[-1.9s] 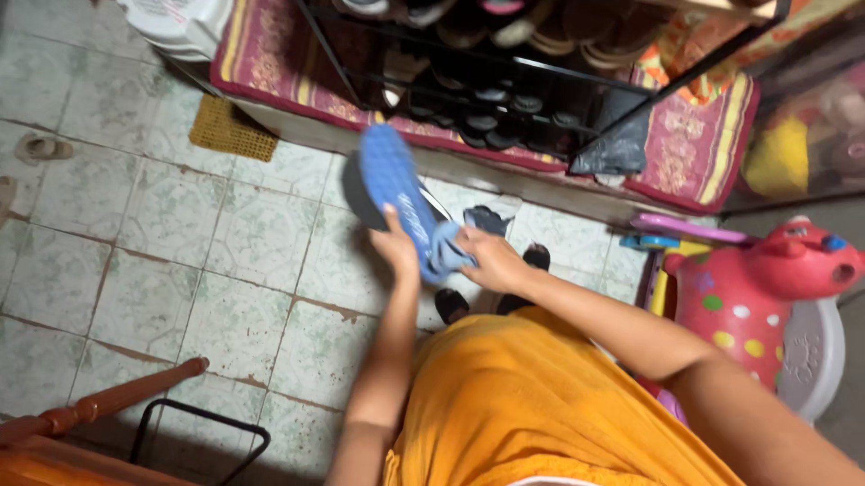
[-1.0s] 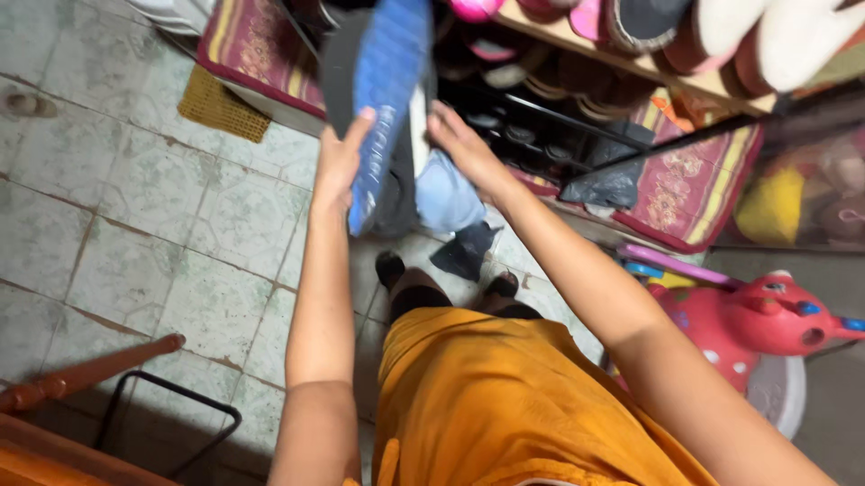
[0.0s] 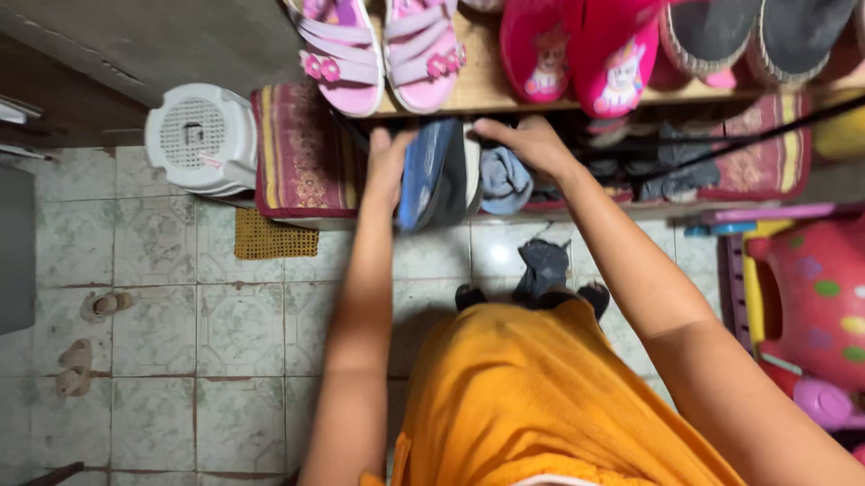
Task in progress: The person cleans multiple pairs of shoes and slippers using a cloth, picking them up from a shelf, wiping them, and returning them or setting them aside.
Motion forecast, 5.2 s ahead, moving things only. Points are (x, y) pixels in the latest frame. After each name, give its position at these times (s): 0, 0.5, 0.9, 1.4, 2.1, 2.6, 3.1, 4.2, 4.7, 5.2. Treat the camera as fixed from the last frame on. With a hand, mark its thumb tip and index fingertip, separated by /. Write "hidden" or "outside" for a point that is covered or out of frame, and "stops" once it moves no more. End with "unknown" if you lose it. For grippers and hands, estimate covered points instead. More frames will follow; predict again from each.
light blue cloth: (504, 181) (515, 226) (590, 263) (666, 269) (725, 327) (854, 199) (715, 256) (613, 342) (620, 269) (626, 207)
grey plastic-wrapped package: (683, 162) (683, 162) (683, 162) (683, 162) (694, 151) (845, 166) (750, 216) (582, 268) (610, 258) (590, 180)
left hand: (409, 127)/(395, 113) (440, 70)/(433, 51) (458, 174)/(435, 158) (650, 261)/(638, 239) (667, 200)/(656, 177) (721, 218)/(714, 211) (651, 275)/(647, 262) (538, 297)/(529, 297) (597, 284)/(589, 273) (553, 184)/(537, 176)
right hand: (482, 127)/(487, 125) (526, 169)/(517, 165) (593, 234)/(588, 229) (700, 271)/(698, 264) (743, 315)/(730, 312) (825, 255)/(817, 227) (688, 284)/(679, 257) (633, 230)/(592, 234) (636, 205)/(594, 226) (599, 185)/(586, 170)

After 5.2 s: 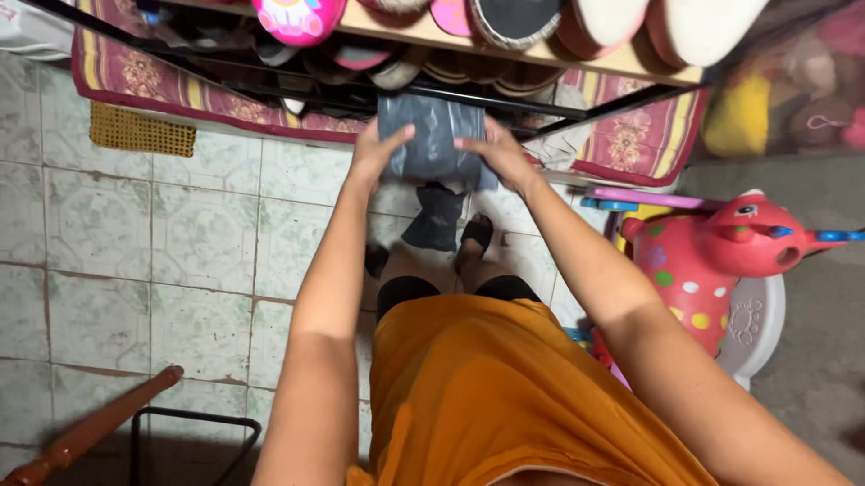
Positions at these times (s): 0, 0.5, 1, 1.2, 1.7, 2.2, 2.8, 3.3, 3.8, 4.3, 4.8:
light blue cloth: (487, 178) (458, 159) (438, 158) (437, 152) (473, 247) (448, 300) (451, 276) (462, 290) (466, 252) (429, 334) (450, 363)
grey plastic-wrapped package: (430, 138) (412, 134) hidden hidden hidden hidden hidden hidden hidden hidden hidden
crumpled dark grey plastic bag: (435, 219) (435, 219) (435, 219) (435, 219) (435, 219) (435, 219) (432, 223) (422, 238) (412, 256) (401, 305) (443, 305)
left hand: (411, 134)/(405, 120) (379, 104)/(370, 93) (370, 82)/(365, 70) (352, 46)/(348, 35) (339, 58)/(310, 53) (440, 247)/(426, 223) (431, 207)/(432, 186) (411, 250)/(422, 247) (373, 282)/(390, 282) (381, 322)/(395, 318) (417, 261)/(421, 275)
right hand: (458, 146)/(455, 125) (450, 122)/(453, 117) (444, 119)/(453, 107) (463, 119)/(468, 113) (499, 240)/(494, 240) (470, 293)/(467, 301) (468, 265)/(466, 273) (472, 262)/(495, 254) (436, 276)/(440, 274) (405, 290)/(402, 277) (448, 325)/(453, 318)

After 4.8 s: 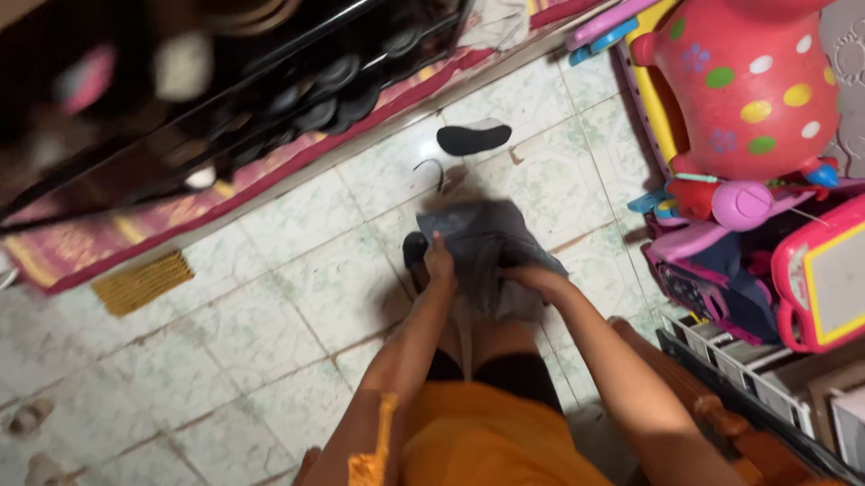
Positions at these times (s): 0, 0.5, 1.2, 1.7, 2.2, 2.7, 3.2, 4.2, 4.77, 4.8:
light blue cloth: (520, 302) (514, 270) (507, 231) (527, 247) (463, 252) (351, 262) (135, 248) (184, 145) (323, 260) (324, 250)
crumpled dark grey plastic bag: (484, 254) (497, 203) (488, 175) (439, 229) (362, 308) (341, 299) (277, 286) (223, 322) (221, 301) (217, 298)
white slipper with black sole: (473, 138) (473, 138) (459, 109) (513, 206) (287, 354) (16, 459) outside outside (44, 418) (46, 409)
second white slipper with black sole: hidden hidden (530, 189) (517, 130) (370, 165) (196, 207) hidden hidden (166, 147) (161, 144)
left hand: (436, 229)/(448, 238) (462, 160)/(459, 158) (457, 168)/(460, 165) (476, 234)/(485, 224) (354, 269)/(367, 250) (260, 233)/(275, 220) (201, 233)/(207, 206) (166, 264)/(167, 232) (202, 251)/(199, 211) (189, 241)/(176, 200)
right hand: (497, 270)/(500, 260) (528, 217)/(516, 212) (530, 209)/(536, 196) (513, 180)/(511, 159) (443, 157)/(431, 134) (262, 171)/(287, 186) (162, 274)/(100, 239) (222, 161)/(173, 136) (245, 204)/(240, 180) (245, 197)/(240, 175)

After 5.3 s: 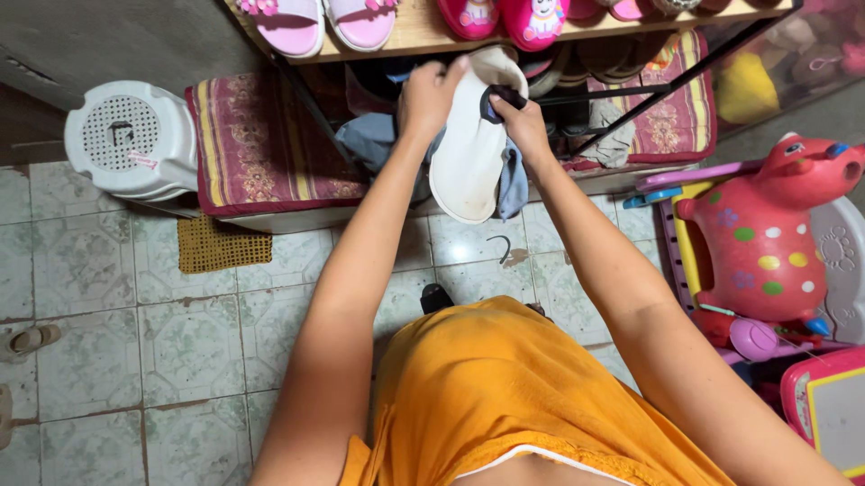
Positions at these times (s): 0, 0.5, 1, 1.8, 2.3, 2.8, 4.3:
light blue cloth: (512, 182) (520, 154) (519, 126) (516, 116) (602, 234) (630, 226) (598, 179)
crumpled dark grey plastic bag: (372, 146) (377, 189) (441, 217) (464, 177) (522, 197) (597, 232) (580, 201)
white slipper with black sole: (473, 138) (460, 141) (463, 126) (481, 99) stops
left hand: (463, 64)/(446, 81) (449, 111)/(435, 123) (455, 126)/(452, 111) (468, 123)/(431, 75) (540, 206)/(540, 177) (597, 242)/(592, 224) (521, 245)/(517, 240)
right hand: (493, 100)/(487, 105) (490, 82)/(486, 74) (524, 56)/(507, 62) (513, 95)/(504, 97) (608, 205)/(605, 209) (623, 235)/(630, 221) (587, 186)/(589, 176)

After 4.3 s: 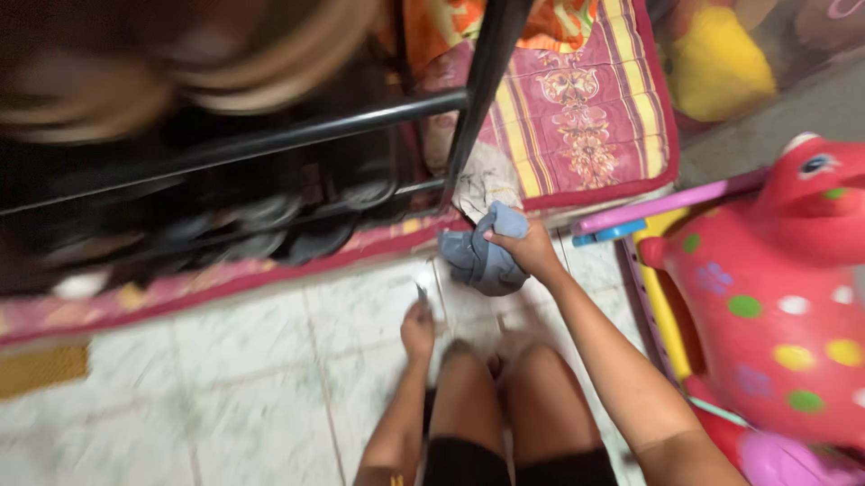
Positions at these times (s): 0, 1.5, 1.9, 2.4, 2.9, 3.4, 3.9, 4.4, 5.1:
light blue cloth: (507, 223) outside outside outside outside hidden hidden hidden hidden
crumpled dark grey plastic bag: (480, 261) outside outside outside outside hidden hidden hidden hidden
small curved black plastic strip: (422, 294) outside hidden hidden hidden hidden hidden hidden hidden
dirty white rag: (484, 185) hidden outside outside outside hidden hidden hidden hidden
left hand: (428, 309)/(423, 300) outside outside outside outside outside outside outside outside
right hand: (487, 237)/(492, 217) outside outside outside outside outside outside outside outside

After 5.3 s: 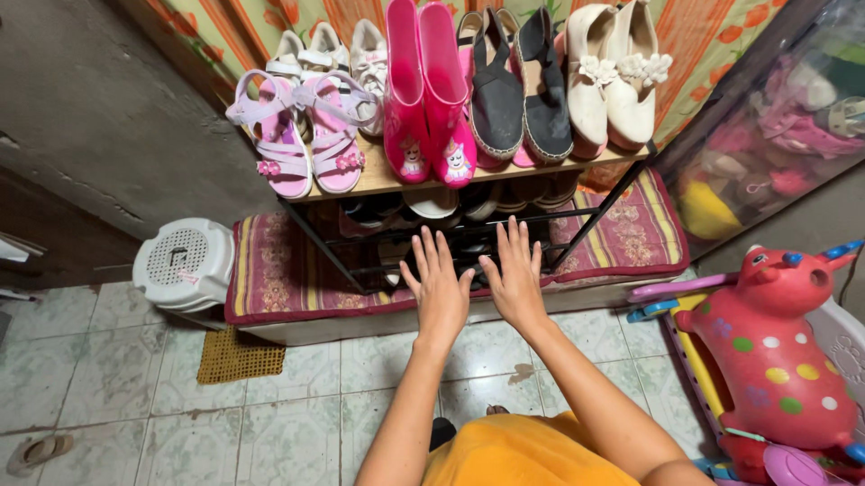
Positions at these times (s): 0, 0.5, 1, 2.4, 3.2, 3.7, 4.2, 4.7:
left hand: (473, 271)/(437, 232) (476, 276)/(441, 235) (477, 277)/(444, 235) (479, 287)/(454, 246) unknown
right hand: (483, 260)/(502, 223) (482, 263)/(503, 228) (480, 263)/(499, 230) (483, 276)/(496, 247) unknown

